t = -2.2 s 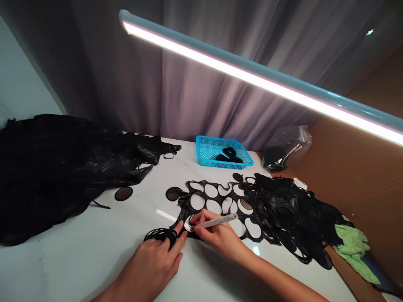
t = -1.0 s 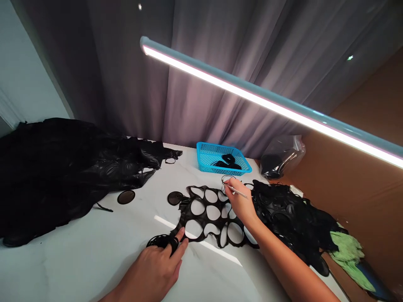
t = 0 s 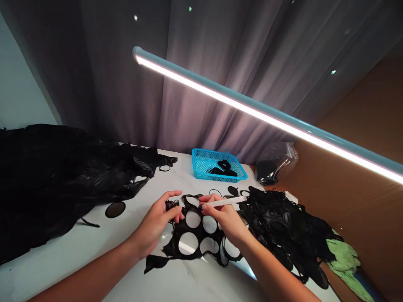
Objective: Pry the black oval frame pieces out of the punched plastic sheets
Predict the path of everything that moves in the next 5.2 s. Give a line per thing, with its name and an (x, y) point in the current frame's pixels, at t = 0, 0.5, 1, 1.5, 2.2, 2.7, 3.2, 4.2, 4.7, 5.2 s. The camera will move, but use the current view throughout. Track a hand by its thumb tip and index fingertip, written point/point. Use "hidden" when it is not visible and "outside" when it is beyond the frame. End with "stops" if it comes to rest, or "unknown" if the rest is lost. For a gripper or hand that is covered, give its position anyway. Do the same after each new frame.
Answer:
white pen-shaped craft knife: (224, 201) (210, 224) (204, 247) (236, 184) (234, 190) (248, 179) (257, 178) (272, 177) (247, 204) (255, 205)
black punched sheet with empty holes: (200, 232) (215, 224) (217, 222) (213, 230) (210, 226) stops
bunch of thin black oval rings: (173, 206) (169, 229) (169, 230) (166, 219) (180, 195) (208, 178) (214, 175) (230, 184) (223, 185) (221, 191)
thin black oval ring: (215, 193) (215, 193) (215, 193) (215, 193) (218, 190) (227, 187) (231, 186) hidden hidden hidden
left hand: (180, 205)/(183, 192) (168, 246)/(188, 231) (168, 247)/(187, 231) (175, 232)/(187, 226) (183, 177)/(191, 176) (217, 194)/(218, 192) (224, 180)/(219, 181) (246, 227)/(258, 190) (234, 207)/(254, 193) (224, 217)/(225, 216)
right hand: (201, 208)/(208, 213) (195, 227)/(199, 232) (201, 220)/(197, 224) (224, 187)/(227, 191) (223, 193)/(225, 197) (236, 185)/(238, 187) (243, 189)/(246, 189) (254, 165)/(245, 175) (228, 197)/(245, 189) (229, 196)/(241, 196)

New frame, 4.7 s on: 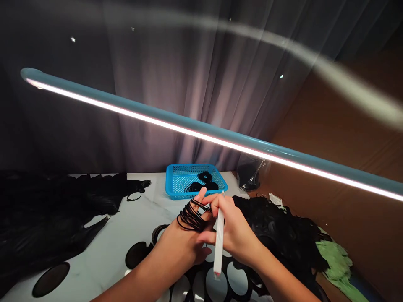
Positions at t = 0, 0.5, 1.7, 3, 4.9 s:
white pen-shaped craft knife: (219, 242) (228, 240) (203, 171) hidden (184, 262)
bunch of thin black oval rings: (194, 216) (194, 222) (205, 178) hidden (206, 168)
left hand: (212, 241)/(230, 219) (204, 253)/(206, 252) (160, 187)/(164, 188) (157, 194)/(160, 195) unknown
right hand: (196, 236)/(216, 219) (196, 237)/(214, 228) (198, 169)/(200, 167) unknown

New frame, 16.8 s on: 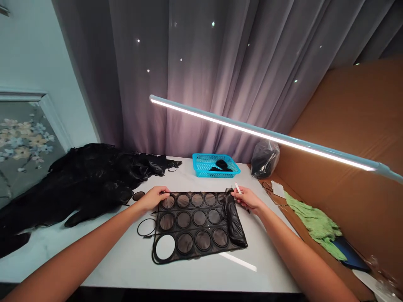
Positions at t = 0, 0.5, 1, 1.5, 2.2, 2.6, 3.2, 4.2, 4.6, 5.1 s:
white pen-shaped craft knife: (239, 191) (234, 185) (291, 197) (259, 188) (252, 191) (252, 191) (257, 181) (262, 195) (264, 201) (265, 208)
black punched sheet with oval inserts: (196, 224) (203, 204) (205, 201) (205, 201) (204, 198) (204, 198) (201, 199) (201, 198) stops
dark oval plastic disc: hidden hidden (240, 194) (242, 193) (245, 193) (245, 194) (246, 177) hidden hidden hidden
left hand: (172, 196)/(172, 193) (189, 193)/(191, 187) unknown
right hand: (230, 192)/(236, 194) (231, 189)/(231, 185) (275, 188)/(265, 191) (244, 187)/(246, 190) (243, 193)/(245, 196) (243, 193)/(245, 195) (247, 181)/(247, 185) (238, 181)/(239, 185) (252, 199)/(253, 204) (250, 208)/(256, 214)

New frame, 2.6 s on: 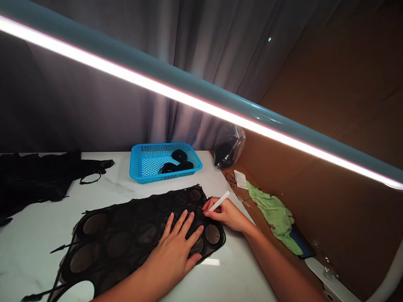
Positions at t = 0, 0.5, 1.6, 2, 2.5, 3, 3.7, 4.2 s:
white pen-shaped craft knife: (217, 204) (221, 186) (228, 208) (231, 218) (233, 230) (254, 203) (217, 242) (213, 269)
black punched sheet with oval inserts: (144, 242) (136, 247) (137, 244) (133, 244) (135, 245) (137, 245) (135, 250) (135, 252)
dark oval plastic disc: (208, 213) (208, 184) hidden hidden hidden hidden hidden hidden
dark oval plastic disc: (213, 234) (213, 234) (213, 234) (213, 234) (215, 235) (237, 201) hidden hidden
left hand: (197, 255)/(204, 228) (196, 256)/(205, 231) (197, 257)/(205, 231) (195, 260)/(210, 245) (196, 268)/(215, 249) (196, 275)/(213, 251) (179, 298)/(197, 265) (177, 297)/(196, 265)
right hand: (205, 213)/(209, 213) (210, 188)/(210, 193) (199, 190)/(200, 195) (218, 221)/(218, 227) (215, 238)/(223, 245) (239, 205)/(239, 211) (197, 253)/(203, 261) (204, 246)/(200, 252)

